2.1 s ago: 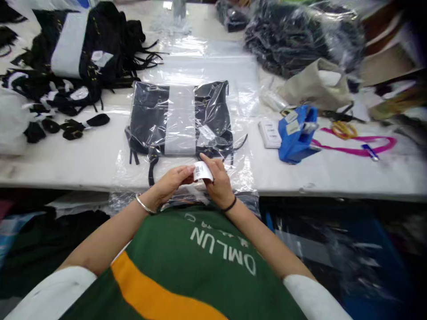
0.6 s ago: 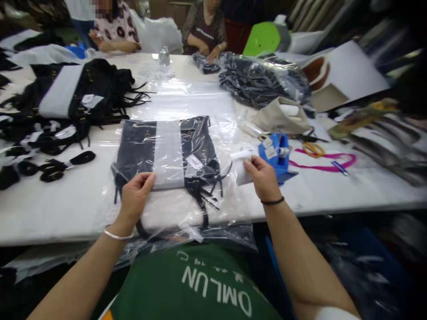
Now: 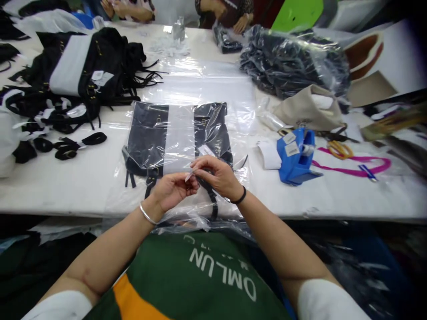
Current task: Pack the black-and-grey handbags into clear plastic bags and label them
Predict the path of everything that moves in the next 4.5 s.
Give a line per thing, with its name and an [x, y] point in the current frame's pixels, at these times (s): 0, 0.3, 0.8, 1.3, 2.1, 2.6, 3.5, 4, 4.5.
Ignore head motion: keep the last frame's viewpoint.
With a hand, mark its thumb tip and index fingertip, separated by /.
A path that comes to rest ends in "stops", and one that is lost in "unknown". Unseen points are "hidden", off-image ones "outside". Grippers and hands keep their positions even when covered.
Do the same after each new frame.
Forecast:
black-and-grey handbag in clear plastic bag: [179, 140] [179, 140] [179, 140] [179, 140] [179, 140] [180, 138] [181, 148] [177, 109] [173, 118]
small white barcode sticker: [189, 176] [184, 152] [156, 112] [157, 121] [155, 120] [154, 119] hidden hidden hidden
left hand: [190, 174]/[192, 178] [166, 156]/[174, 163] [151, 138]/[151, 129] [152, 140]/[153, 130] [146, 135]/[150, 129] [131, 137]/[127, 132] [134, 146]/[136, 147] unknown
right hand: [194, 171]/[194, 171] [188, 150]/[191, 156] [155, 108]/[160, 115] [157, 118]/[160, 124] [150, 132]/[152, 123] [192, 153]/[197, 141] [200, 157]/[202, 148] [196, 139]/[193, 127] [224, 141]/[212, 140]

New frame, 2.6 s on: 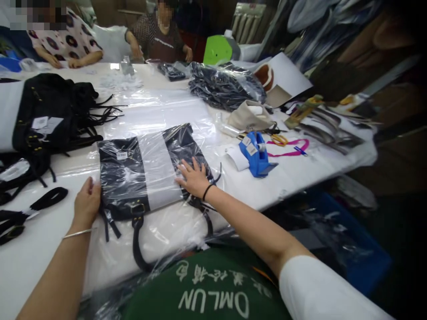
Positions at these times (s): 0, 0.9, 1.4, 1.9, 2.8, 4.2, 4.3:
black-and-grey handbag in clear plastic bag: [157, 169] [162, 179] [149, 147] [147, 156] [158, 176] [148, 205] [155, 186]
left hand: [99, 183]/[92, 178] [107, 194]/[110, 195] unknown
right hand: [173, 180]/[175, 166] [182, 181]/[181, 171] [175, 168]/[168, 157] [199, 160]/[188, 161] [209, 171]/[211, 169] unknown

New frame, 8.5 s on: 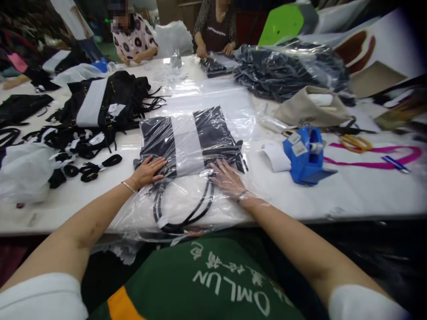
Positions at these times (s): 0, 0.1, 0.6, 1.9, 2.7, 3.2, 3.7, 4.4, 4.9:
left hand: [163, 175]/[167, 162] [162, 175]/[165, 162] [142, 246]/[145, 222] [207, 205]/[215, 191] [128, 234]/[125, 221] [162, 216]/[167, 205] [186, 173]/[188, 166] [184, 180]/[181, 181] [185, 179]/[182, 180]
right hand: [212, 178]/[211, 164] [216, 181]/[215, 166] [245, 227]/[239, 206] [292, 230]/[288, 234] [169, 181]/[173, 168] [161, 193]/[164, 172] [169, 189]/[167, 188] [187, 174]/[185, 183] unknown

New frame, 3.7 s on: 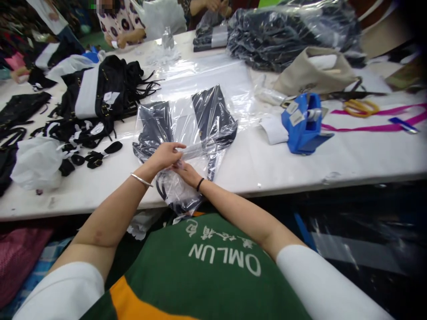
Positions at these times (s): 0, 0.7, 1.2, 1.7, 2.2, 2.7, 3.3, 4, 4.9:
left hand: [182, 152]/[184, 146] [181, 158]/[179, 161] [182, 158]/[180, 160] stops
right hand: [167, 167]/[166, 168] [184, 154]/[184, 163] unknown

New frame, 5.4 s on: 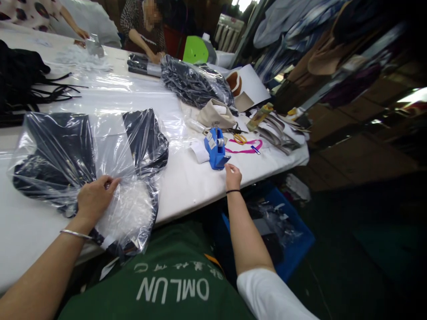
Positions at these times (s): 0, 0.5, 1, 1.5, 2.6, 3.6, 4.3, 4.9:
strip of clear tape: [226, 164] [230, 156] [191, 165] [139, 172] [131, 173] hidden hidden hidden
strip of clear tape: hidden hidden hidden hidden hidden [228, 152] [226, 171] [124, 176]
right hand: [228, 163]/[227, 166] [228, 158]/[233, 151] [189, 173]/[196, 157] [138, 180]/[140, 159] [133, 175]/[138, 163] [230, 147]/[229, 152] [225, 166]/[228, 170] [125, 182]/[127, 175]

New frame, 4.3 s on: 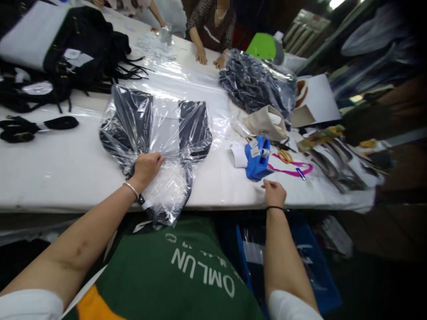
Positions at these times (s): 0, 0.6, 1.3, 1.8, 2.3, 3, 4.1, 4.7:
black-and-grey handbag in clear plastic bag: [165, 131] [163, 128] [164, 129] [164, 138] [144, 145] [141, 143] [142, 149] [143, 148]
strip of clear tape: [263, 184] [167, 155] hidden hidden hidden hidden hidden hidden
left hand: [164, 159]/[157, 161] [165, 158]/[158, 161] [164, 158]/[157, 162] [186, 205]/[193, 184] [30, 228]/[69, 204] [171, 175]/[180, 165] [186, 177]/[194, 169] [189, 185]/[194, 174]
right hand: [263, 179]/[265, 184] [167, 161]/[169, 155] [188, 147]/[192, 149] [207, 170]/[207, 166] [207, 172]/[206, 169] [212, 169]/[217, 160] [194, 178]/[195, 166] [198, 177]/[200, 164]

